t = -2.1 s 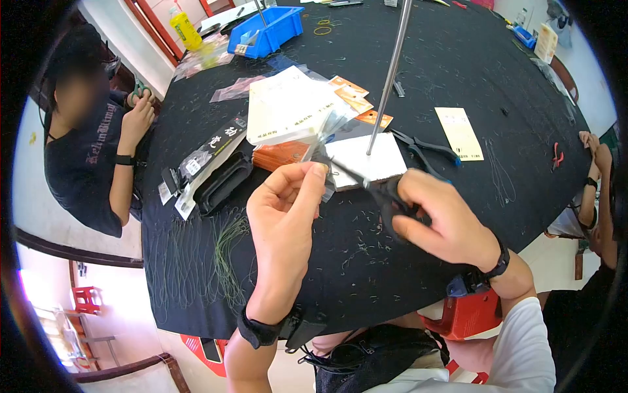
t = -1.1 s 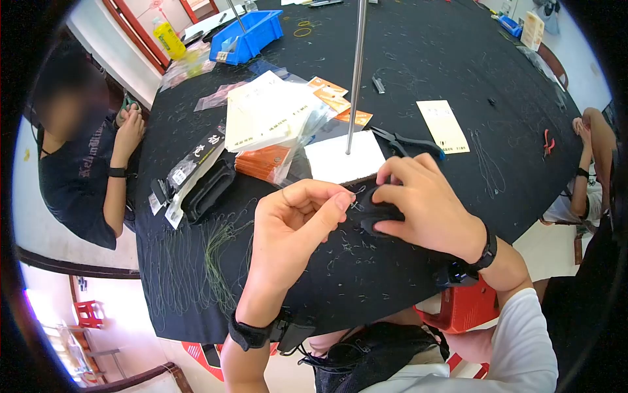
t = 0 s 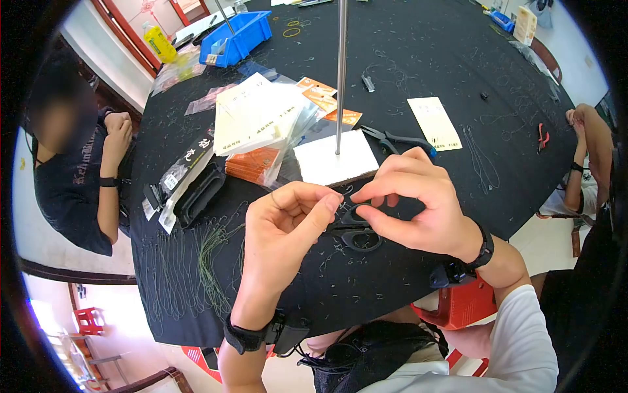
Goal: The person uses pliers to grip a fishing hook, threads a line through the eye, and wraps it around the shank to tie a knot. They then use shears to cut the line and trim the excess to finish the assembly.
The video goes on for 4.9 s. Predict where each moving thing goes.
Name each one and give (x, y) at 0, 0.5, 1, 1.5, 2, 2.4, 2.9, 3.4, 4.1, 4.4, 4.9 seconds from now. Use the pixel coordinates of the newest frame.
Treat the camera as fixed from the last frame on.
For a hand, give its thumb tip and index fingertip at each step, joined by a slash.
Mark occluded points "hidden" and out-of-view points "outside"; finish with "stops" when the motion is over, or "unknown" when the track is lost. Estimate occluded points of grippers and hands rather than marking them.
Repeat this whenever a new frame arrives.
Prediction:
fishing hook with dark line: (346, 200) (349, 207) (339, 198) (351, 203) (355, 204) (358, 203) (354, 206) (358, 207) (356, 204) (355, 204) (346, 203)
left hand: (332, 199)/(334, 195) (340, 206)/(342, 198) (331, 198)/(332, 194) (342, 202)/(343, 199) (343, 206)/(344, 202) (344, 209)/(348, 200) (342, 209)/(343, 205) (348, 215)/(351, 212) (344, 209)/(347, 208) (344, 210)/(348, 207) (312, 192)/(321, 188)
right hand: (365, 214)/(367, 204) (364, 219)/(363, 210) (371, 216)/(377, 209) (364, 221)/(360, 198) (370, 209)/(372, 202) (373, 206)/(377, 203) (368, 212)/(373, 203) (372, 207)/(378, 204) (373, 205)/(374, 198) (370, 209)/(373, 202) (378, 206)/(386, 202)

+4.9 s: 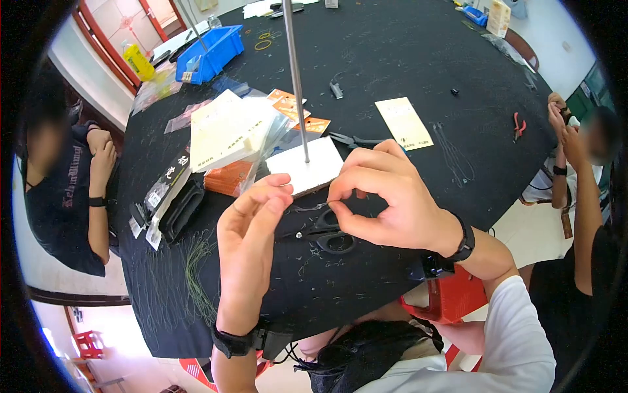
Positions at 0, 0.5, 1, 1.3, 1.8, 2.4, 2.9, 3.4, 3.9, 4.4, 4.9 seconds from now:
fishing hook with dark line: (311, 207) (390, 185) (426, 178) (425, 182) (422, 179) (426, 178) (425, 178) (425, 175) (428, 172) (444, 158) (465, 190)
left hand: (279, 200)/(287, 196) (309, 232)/(323, 218) (307, 222)/(320, 201) (309, 224)/(322, 207) (310, 225)/(322, 211) (308, 223)/(319, 212) stops
right hand: (343, 208)/(348, 204) (457, 160)/(462, 157) (437, 143)/(438, 145) (423, 136)/(430, 138) (416, 132)/(420, 133) (425, 133)/(423, 132) (429, 133)/(428, 132) (432, 132)/(431, 132) (435, 129)/(434, 130) (453, 116)/(454, 119) (470, 145)/(474, 147)

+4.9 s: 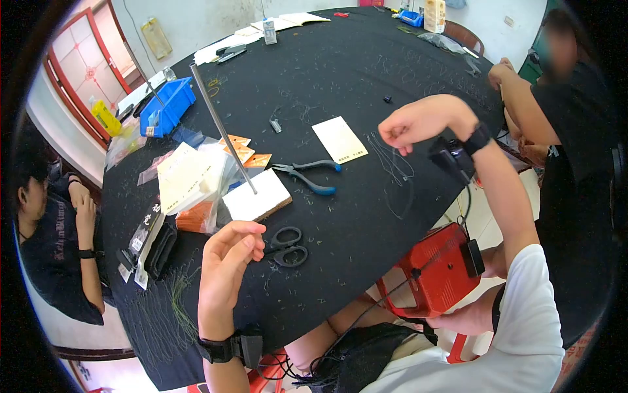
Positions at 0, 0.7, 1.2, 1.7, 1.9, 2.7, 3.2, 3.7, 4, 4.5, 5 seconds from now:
fishing hook with dark line: (397, 187) (373, 173) (376, 168) stops
fishing hook with dark line: hidden hidden hidden (438, 87) (438, 87) (431, 91) (440, 91) (434, 130) (351, 249) (336, 227) (324, 228)
right hand: (395, 145)/(400, 146) (369, 135)/(368, 134) (384, 95)/(382, 94) (459, 103)/(456, 101) (455, 101)/(449, 98) (437, 97)/(433, 94) (443, 85)/(443, 84) (453, 96)/(450, 92) (389, 197)/(383, 193) (336, 175)/(330, 170) (371, 151)/(365, 145)

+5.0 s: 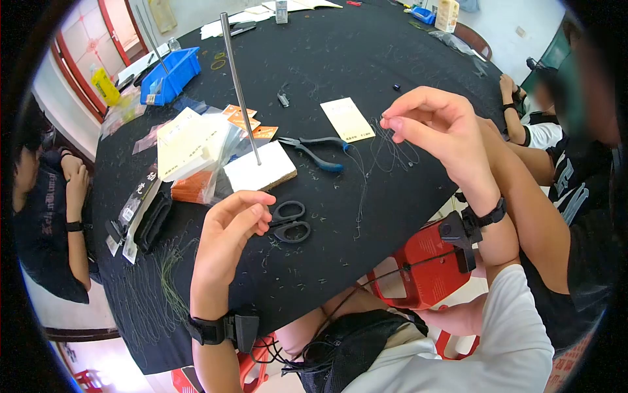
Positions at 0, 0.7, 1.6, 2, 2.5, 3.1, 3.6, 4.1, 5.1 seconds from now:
fishing hook with dark line: (365, 182) (306, 212) (310, 221) (318, 226) (319, 228) (317, 240) (318, 244) stops
left hand: (259, 205)/(270, 201) (281, 215)/(278, 195) (299, 235)/(303, 236) (306, 241)/(311, 241) (313, 262)/(318, 261) (313, 265)/(319, 263) stops
right hand: (395, 124)/(388, 118) (319, 179)/(314, 172) (301, 201)/(292, 196) (310, 191)/(306, 187) (337, 167)/(329, 159) (334, 204)/(329, 198) (318, 213)/(318, 207) (319, 211)/(318, 206) (319, 222)/(320, 213)

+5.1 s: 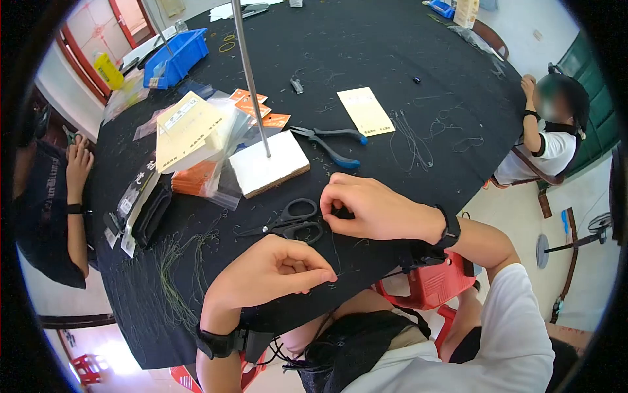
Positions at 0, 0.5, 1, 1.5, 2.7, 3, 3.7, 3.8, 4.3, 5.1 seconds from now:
fishing hook with dark line: (337, 255) (344, 228) (383, 214) (377, 193) (280, 194) (283, 192) (245, 205) (239, 205) (233, 178) (273, 171)
left hand: (326, 277)/(332, 274) (332, 261)/(337, 260) (357, 194)/(355, 198) (330, 191)/(321, 175) (271, 212)/(260, 188) (265, 203)/(260, 193) (234, 201)/(230, 191) (226, 196)/(221, 187) (179, 179)/(186, 165) (270, 202)/(280, 200)
right hand: (333, 225)/(334, 215) (378, 182)/(379, 175) (412, 200)/(413, 194) (400, 198)/(397, 188) (283, 200)/(271, 194) (285, 199)/(273, 194) (254, 226)/(242, 209) (259, 221)/(250, 210) (274, 207)/(264, 200) (281, 167)/(267, 165)

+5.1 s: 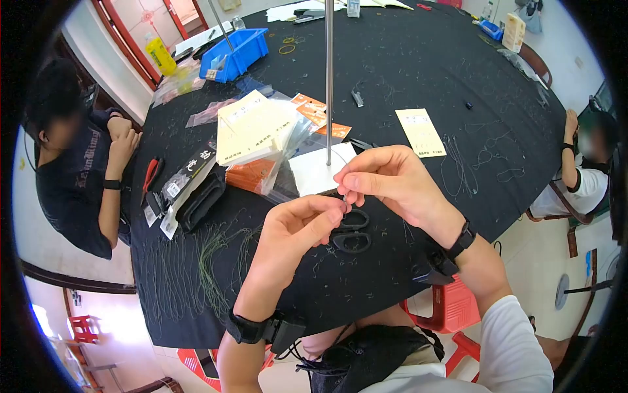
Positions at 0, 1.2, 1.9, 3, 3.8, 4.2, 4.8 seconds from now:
fishing hook with dark line: (341, 182) (326, 186) (325, 188) (328, 189) (324, 193) (319, 200) (312, 221)
left hand: (334, 210)/(342, 209) (322, 202)/(333, 199) (321, 203)/(332, 204) (325, 203)/(336, 203) (311, 196)/(323, 189) (299, 193)/(309, 187) (238, 196)/(268, 178)
right hand: (352, 180)/(337, 176) (341, 193)/(334, 190) (337, 199)/(330, 193) (338, 197)/(337, 189) (336, 203)/(334, 199) (332, 210)/(333, 206) (333, 232)/(333, 227)

